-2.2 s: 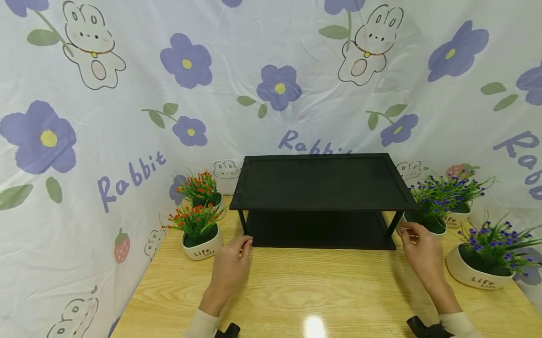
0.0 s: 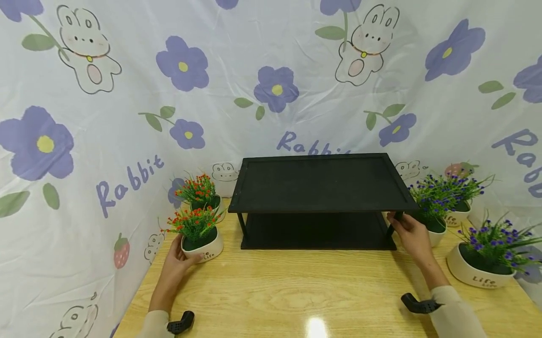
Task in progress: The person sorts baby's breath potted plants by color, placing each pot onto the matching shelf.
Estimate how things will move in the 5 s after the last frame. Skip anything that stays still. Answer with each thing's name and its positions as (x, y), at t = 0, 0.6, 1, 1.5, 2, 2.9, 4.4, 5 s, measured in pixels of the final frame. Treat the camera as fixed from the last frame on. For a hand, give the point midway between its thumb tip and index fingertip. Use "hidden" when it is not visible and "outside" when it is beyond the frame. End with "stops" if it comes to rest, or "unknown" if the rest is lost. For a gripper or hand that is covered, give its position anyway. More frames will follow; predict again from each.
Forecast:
white pot of orange flowers: (202, 238) (202, 238) (203, 239) (202, 243) (204, 248) (226, 250) (285, 249) (306, 250)
left hand: (186, 240) (190, 239) (192, 239) (192, 242) (194, 249) (217, 250) (273, 249) (294, 250)

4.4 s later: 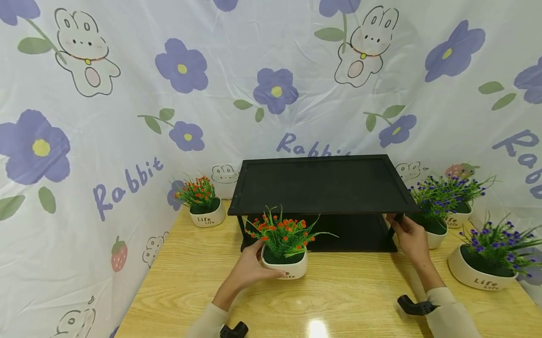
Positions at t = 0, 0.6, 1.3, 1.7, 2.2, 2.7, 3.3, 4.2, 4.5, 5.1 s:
white pot of orange flowers: (285, 252) (306, 253) (327, 251) (336, 249) (343, 244) (345, 239) (346, 232) (347, 222) stops
left hand: (273, 252) (294, 253) (315, 250) (324, 247) (330, 242) (333, 236) (334, 227) (333, 209) stops

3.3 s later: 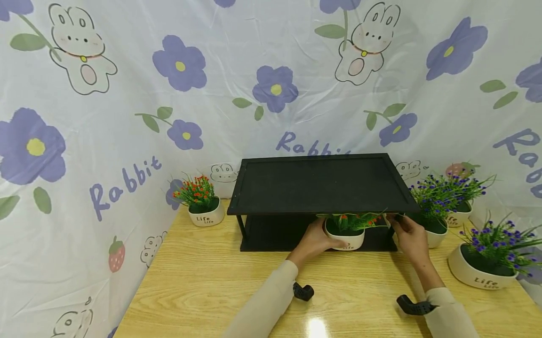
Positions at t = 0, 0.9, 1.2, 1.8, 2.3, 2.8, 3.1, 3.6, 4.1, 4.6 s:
white pot of orange flowers: (346, 231) (347, 221) stops
left hand: (334, 226) (333, 208) (335, 208) (335, 209) (333, 209) (336, 211) (330, 208) (308, 202) (292, 207) (279, 221)

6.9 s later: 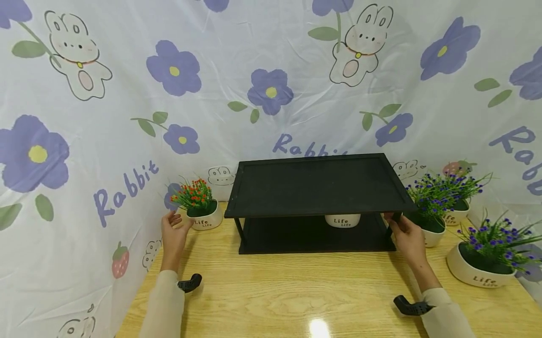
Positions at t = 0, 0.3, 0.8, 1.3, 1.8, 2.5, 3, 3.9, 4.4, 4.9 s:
white pot of orange flowers: (201, 209) (201, 209) (201, 209) (202, 210) (203, 209) (204, 209) (201, 209) (194, 213) (194, 216) (194, 223)
left hand: (179, 213) (180, 212) (189, 209) (199, 211) (196, 212) (196, 211) (195, 209) (189, 212) (187, 215) (191, 221)

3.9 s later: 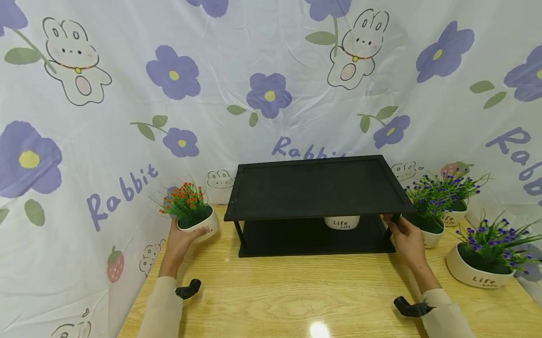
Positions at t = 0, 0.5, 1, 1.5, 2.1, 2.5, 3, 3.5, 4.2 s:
white pot of orange flowers: (194, 216) (193, 219) (193, 226) (196, 232) (206, 238) (219, 242) (238, 246) (258, 248) (283, 259)
left hand: (189, 215) (187, 218) (190, 224) (195, 231) (206, 239) (217, 245) (235, 248) (254, 249) (279, 261)

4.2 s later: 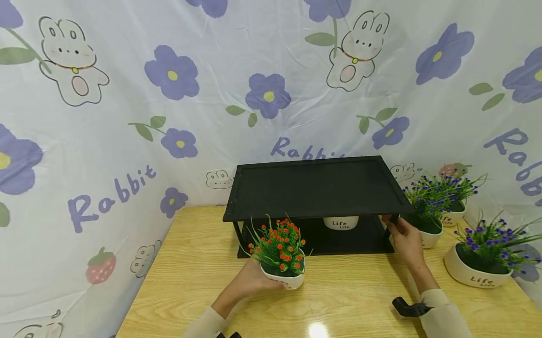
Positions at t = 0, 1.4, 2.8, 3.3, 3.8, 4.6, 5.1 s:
white pot of orange flowers: (282, 260) (286, 246) (282, 226) stops
left hand: (278, 262) (279, 243) (273, 216) (273, 215) (273, 216) (272, 215) (268, 214)

